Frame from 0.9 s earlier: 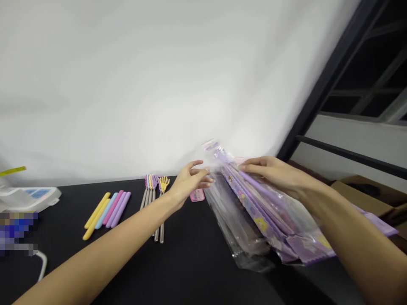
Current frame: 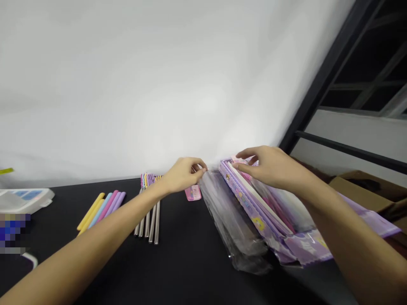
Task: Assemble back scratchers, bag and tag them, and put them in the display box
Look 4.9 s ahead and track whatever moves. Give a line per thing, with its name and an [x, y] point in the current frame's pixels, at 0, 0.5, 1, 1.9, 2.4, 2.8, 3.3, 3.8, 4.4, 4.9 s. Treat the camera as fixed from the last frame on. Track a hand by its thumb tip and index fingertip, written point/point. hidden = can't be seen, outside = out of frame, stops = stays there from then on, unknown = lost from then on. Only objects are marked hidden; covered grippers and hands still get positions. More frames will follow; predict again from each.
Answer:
telescopic metal rod with yellow claw: [157, 216] [157, 216] [157, 214] [154, 184] [155, 183] [155, 181] [153, 165] [148, 162] [147, 169] [153, 178]
yellow handle grip: [90, 211] [90, 211] [90, 211] [100, 205] [105, 204] [103, 206] [108, 205] [98, 201] [100, 179] [111, 181]
left hand: [206, 172]/[209, 174] [141, 184]/[145, 186] [107, 197]/[119, 191] [104, 204]/[122, 185] [110, 204]/[130, 183] [113, 207]/[122, 197] [125, 210]/[135, 205] [125, 199]/[121, 208] [119, 183]/[119, 186] [123, 185]/[115, 193]
right hand: [234, 164]/[237, 160] [180, 192]/[176, 187] [157, 204]/[159, 194] [153, 177]/[154, 170] [156, 174]/[155, 173] [158, 167]/[160, 168] [166, 149]/[165, 152] [159, 147]/[165, 153] [173, 144]/[166, 153] [165, 158]/[179, 181]

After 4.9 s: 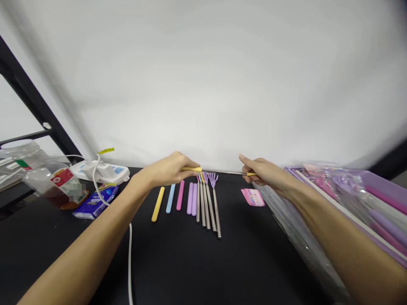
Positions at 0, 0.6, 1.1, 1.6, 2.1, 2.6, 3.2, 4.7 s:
yellow handle grip: [192, 169] [199, 172] [198, 169] [201, 171] [203, 172] [207, 171] [210, 173] hidden
left hand: [198, 175]/[189, 181] [203, 178]/[186, 185] [206, 172]/[198, 177] [201, 167]/[209, 168] [205, 174]/[202, 175] [209, 174]/[201, 170] [212, 176]/[204, 175] [211, 178]/[206, 179]
right hand: [237, 155]/[249, 181] [227, 163]/[245, 179] [229, 156]/[237, 179] [230, 180]/[239, 199] [223, 180]/[238, 190] [228, 175]/[242, 186] [230, 170]/[243, 183] [234, 176]/[233, 182]

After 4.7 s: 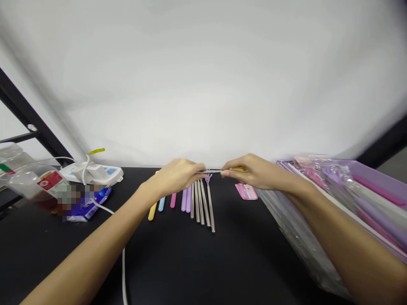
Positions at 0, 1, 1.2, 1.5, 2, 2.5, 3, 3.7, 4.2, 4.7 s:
telescopic metal rod with yellow claw: [218, 171] [221, 171] [220, 171] [213, 169] [174, 164] [206, 171] [190, 164] [206, 167] [212, 172] [227, 175]
yellow handle grip: hidden [147, 163] [141, 165] [139, 158] [111, 153] [108, 149] [94, 145] [125, 152] [140, 160] [144, 159]
left hand: [204, 175]/[200, 176] [209, 169]/[202, 176] [210, 168]/[199, 176] [211, 165]/[198, 176] [215, 168]/[201, 177] [203, 165]/[188, 174] [179, 154]/[168, 166] [195, 159]/[183, 170] [201, 165]/[190, 173] [197, 160]/[185, 173]
right hand: [227, 171]/[226, 178] [239, 176]/[243, 184] [243, 176]/[247, 185] [246, 177]/[246, 185] [247, 179]/[247, 187] [249, 175]/[260, 191] [251, 182]/[276, 189] [253, 179]/[270, 184] [247, 181]/[259, 185] [247, 181]/[258, 185]

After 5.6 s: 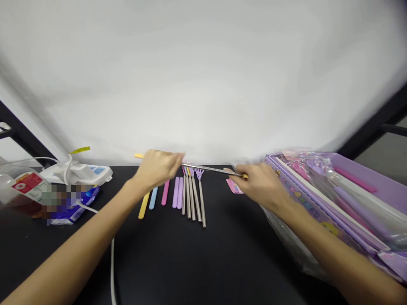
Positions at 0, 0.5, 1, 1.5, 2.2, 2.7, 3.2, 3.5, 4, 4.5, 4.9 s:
telescopic metal rod with yellow claw: [207, 169] [204, 168] [200, 166] [187, 163] [198, 165] [205, 164] [222, 175] [227, 172] [223, 167] [222, 169] [229, 166]
yellow handle grip: [140, 156] [112, 156] [104, 153] [99, 152] [115, 153] [132, 150] [170, 169] [195, 168] [181, 167] [165, 166] hidden
left hand: [184, 156]/[173, 168] [189, 158]/[179, 169] [198, 163]/[188, 172] [175, 154]/[166, 167] [178, 151]/[168, 166] [176, 154]/[166, 166] [208, 169]/[198, 178] [192, 158]/[180, 174] [215, 172]/[210, 170] [207, 168]/[204, 171] [219, 171]/[214, 175]
right hand: [231, 171]/[248, 184] [234, 168]/[257, 184] [236, 173]/[256, 182] [246, 170]/[264, 180] [249, 173]/[264, 181] [246, 174]/[258, 181] [236, 175]/[247, 185] [238, 175]/[247, 183] [227, 173]/[232, 172] [235, 174]/[240, 185] [238, 167]/[241, 178]

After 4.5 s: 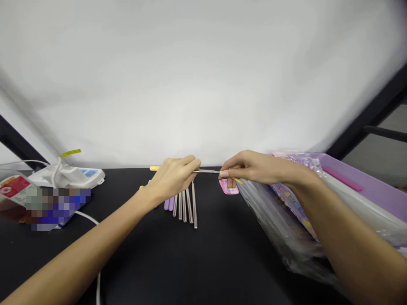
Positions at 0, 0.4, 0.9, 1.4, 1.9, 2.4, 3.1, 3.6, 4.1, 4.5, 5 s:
telescopic metal rod with yellow claw: [212, 171] [217, 167] [216, 172] [217, 178] [197, 160] [189, 155] [203, 165] [203, 172] [205, 184] [203, 189] [195, 186]
yellow handle grip: [155, 169] hidden hidden hidden [173, 202] [177, 200] [155, 190] [148, 196] hidden hidden hidden
clear plastic sleeve bag: hidden hidden hidden [265, 210] [233, 181] [204, 151] [224, 166] [222, 170] [223, 163] [218, 157] [220, 139]
left hand: [197, 170]/[195, 173] [208, 173]/[204, 177] [210, 177]/[212, 180] [211, 181]/[213, 183] [214, 173]/[204, 164] [203, 169]/[195, 156] [196, 168]/[200, 173] [201, 176]/[207, 168] [200, 184]/[209, 176] [197, 189]/[209, 185] [194, 188]/[207, 185]
right hand: [223, 175]/[228, 187] [225, 168]/[229, 180] [247, 158]/[248, 164] [268, 188]/[263, 189] [210, 161]/[212, 159] [205, 173]/[219, 169] [230, 150]/[234, 147] [219, 150]/[217, 159] [218, 148]/[218, 176] [217, 179]/[211, 173] [215, 169]/[218, 167]

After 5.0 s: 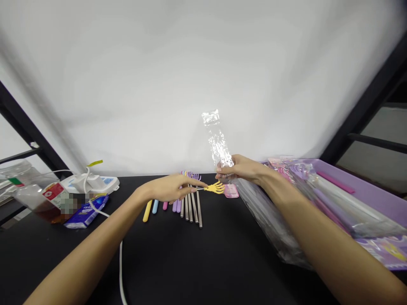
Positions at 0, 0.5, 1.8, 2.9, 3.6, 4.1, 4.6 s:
telescopic metal rod with yellow claw: [199, 189] [203, 177] [203, 181] [201, 179] [202, 177] [201, 173] [207, 166]
yellow handle grip: hidden hidden hidden hidden [154, 190] [154, 191] [184, 177]
clear plastic sleeve bag: [218, 149] [222, 147] [235, 132] [236, 124] [252, 120] [259, 126] [257, 136]
left hand: [198, 190]/[209, 188] [200, 180]/[208, 174] [198, 184]/[208, 178] [197, 183]/[209, 178] [199, 182]/[210, 173] [196, 178]/[205, 171] [198, 176]/[199, 165]
right hand: [215, 174]/[218, 173] [213, 168]/[216, 168] [218, 161]/[221, 164] [217, 161]/[220, 165] [219, 158]/[221, 163] [217, 160]/[219, 165] [214, 157]/[215, 161]

